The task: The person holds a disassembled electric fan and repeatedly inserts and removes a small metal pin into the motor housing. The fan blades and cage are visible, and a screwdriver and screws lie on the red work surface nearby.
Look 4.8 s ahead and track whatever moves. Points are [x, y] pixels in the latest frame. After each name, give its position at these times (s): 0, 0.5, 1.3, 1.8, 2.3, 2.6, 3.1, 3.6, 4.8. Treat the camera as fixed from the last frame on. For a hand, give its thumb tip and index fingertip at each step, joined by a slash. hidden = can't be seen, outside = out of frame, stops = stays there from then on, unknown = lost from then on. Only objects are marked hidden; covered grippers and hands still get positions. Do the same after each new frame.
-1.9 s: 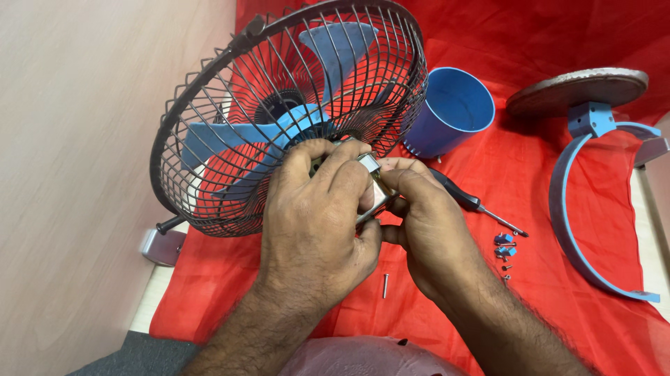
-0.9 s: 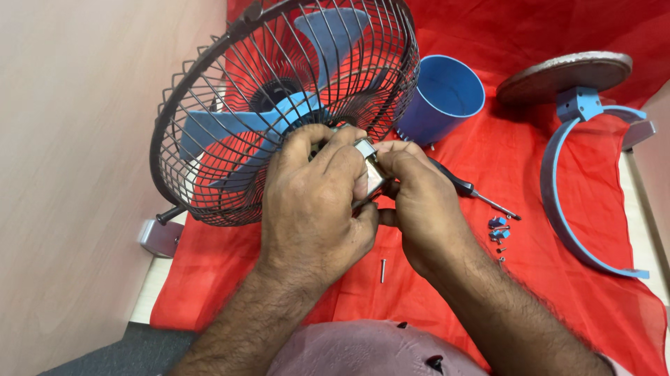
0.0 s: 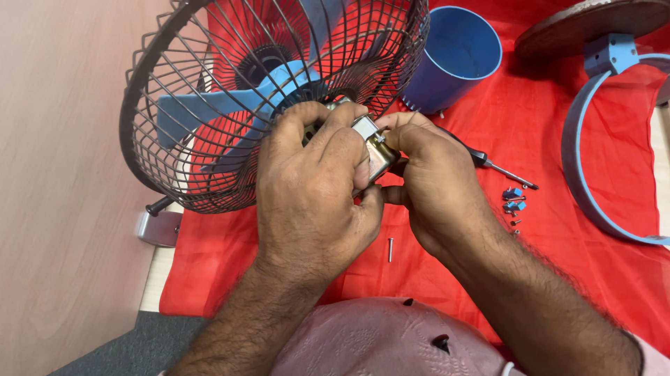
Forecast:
left hand: [363, 183]/[359, 141] [364, 181]/[363, 131] [364, 182]/[364, 126] [365, 182]/[366, 126] [360, 178]/[363, 128] [360, 182]/[360, 132] [361, 184]/[361, 143] [359, 182]/[358, 153] [357, 166]/[354, 116]
right hand: [392, 135]/[373, 128] [391, 135]/[375, 130] [391, 138]/[376, 129] [396, 135]/[373, 130] [395, 135]/[375, 131] [393, 138]/[374, 131] [386, 140]/[370, 133] [395, 133]/[374, 131] [395, 146]/[390, 124]

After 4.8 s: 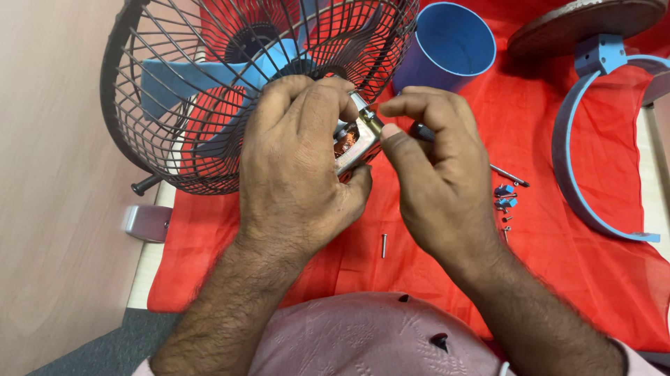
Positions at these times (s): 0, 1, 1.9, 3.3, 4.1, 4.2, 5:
left hand: [353, 152]/[350, 98] [357, 148]/[353, 96] [346, 151]/[342, 112] [347, 160]/[342, 105] [346, 155]/[344, 96] [346, 158]/[343, 97] [347, 158]/[343, 104]
right hand: [390, 132]/[386, 110] [390, 144]/[377, 115] [408, 130]/[394, 104] [392, 126]/[370, 114] [406, 119]/[386, 108] [412, 121]/[389, 103] [383, 120]/[374, 109]

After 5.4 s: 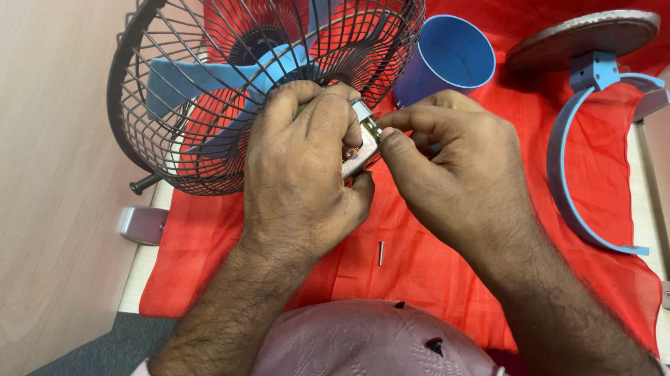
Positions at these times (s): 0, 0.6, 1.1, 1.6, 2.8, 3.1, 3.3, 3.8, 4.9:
left hand: [354, 161]/[353, 112] [356, 162]/[354, 105] [353, 162]/[356, 101] [356, 158]/[360, 110] [351, 163]/[356, 96] [352, 161]/[356, 105] [354, 160]/[356, 109] [352, 161]/[355, 116] [359, 169]/[359, 104]
right hand: [392, 134]/[384, 126] [390, 154]/[383, 139] [395, 138]/[394, 132] [390, 136]/[387, 130] [388, 138]/[383, 133] [391, 139]/[384, 130] [386, 134]/[382, 130] [397, 125]/[384, 129] [397, 125]/[377, 134]

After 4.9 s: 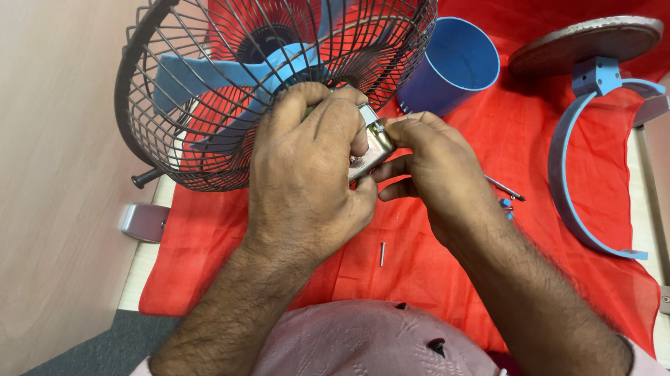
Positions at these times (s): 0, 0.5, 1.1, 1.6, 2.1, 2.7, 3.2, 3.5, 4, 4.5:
caged fan head with blue blades and motor: [278, 72] [276, 69] [289, 61] [293, 56] [309, 44] [314, 45] [319, 52] [313, 60] [310, 60] [308, 60]
small metal pin: [379, 127] [374, 126] [381, 130] [377, 128] [382, 133] [389, 121] [397, 127] [397, 131] [391, 130] [387, 129]
left hand: [359, 165]/[360, 100] [366, 164]/[361, 98] [361, 170]/[361, 135] [364, 165]/[363, 138] [370, 155]/[374, 129] [381, 163]/[378, 141] [385, 170]/[384, 143] [381, 157]/[389, 123] [364, 173]/[373, 119] [366, 174]/[370, 128]
right hand: [398, 122]/[377, 132] [400, 124]/[379, 129] [398, 120]/[376, 134] [385, 130]/[386, 134] [394, 136]/[398, 134] [404, 117]/[377, 134] [405, 123]/[380, 134] [408, 129]/[379, 131] [400, 125]/[368, 135] [402, 132]/[368, 144]

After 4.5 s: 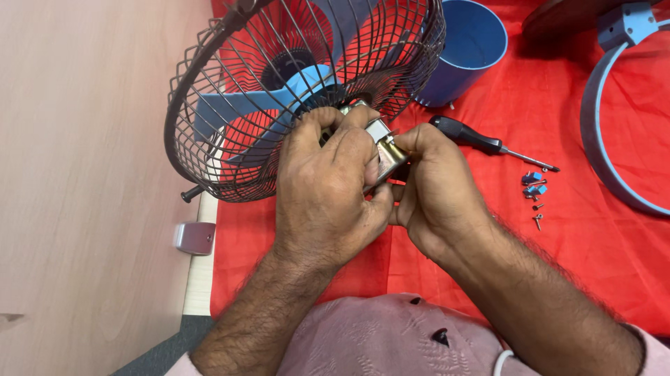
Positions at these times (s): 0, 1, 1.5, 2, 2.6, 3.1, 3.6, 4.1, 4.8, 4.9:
left hand: [374, 184]/[369, 145] [374, 181]/[364, 159] [373, 184]/[365, 159] [374, 186]/[364, 169] [370, 183]/[365, 152] [372, 187]/[361, 168] [370, 187]/[361, 171] [372, 189]/[363, 161] [370, 188]/[359, 170] [369, 186]/[359, 160]

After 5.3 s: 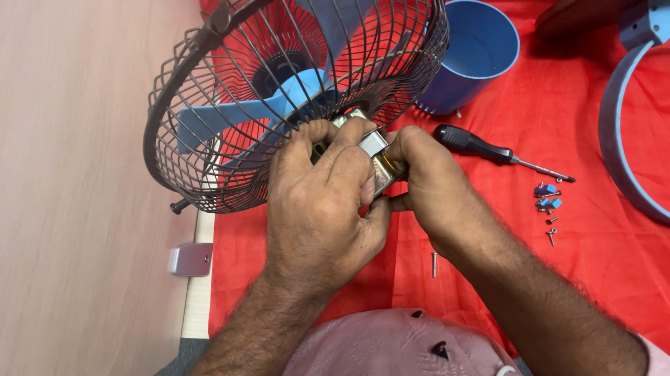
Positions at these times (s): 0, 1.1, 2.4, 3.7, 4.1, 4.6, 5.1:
left hand: [369, 195]/[366, 152] [369, 196]/[367, 161] [367, 197]/[365, 163] [372, 201]/[365, 183] [370, 199]/[366, 177] stops
right hand: [400, 146]/[370, 158] [401, 151]/[376, 132] [397, 144]/[378, 133] [406, 151]/[379, 136] [403, 152]/[378, 135] [402, 161]/[374, 135] [397, 158]/[377, 141]

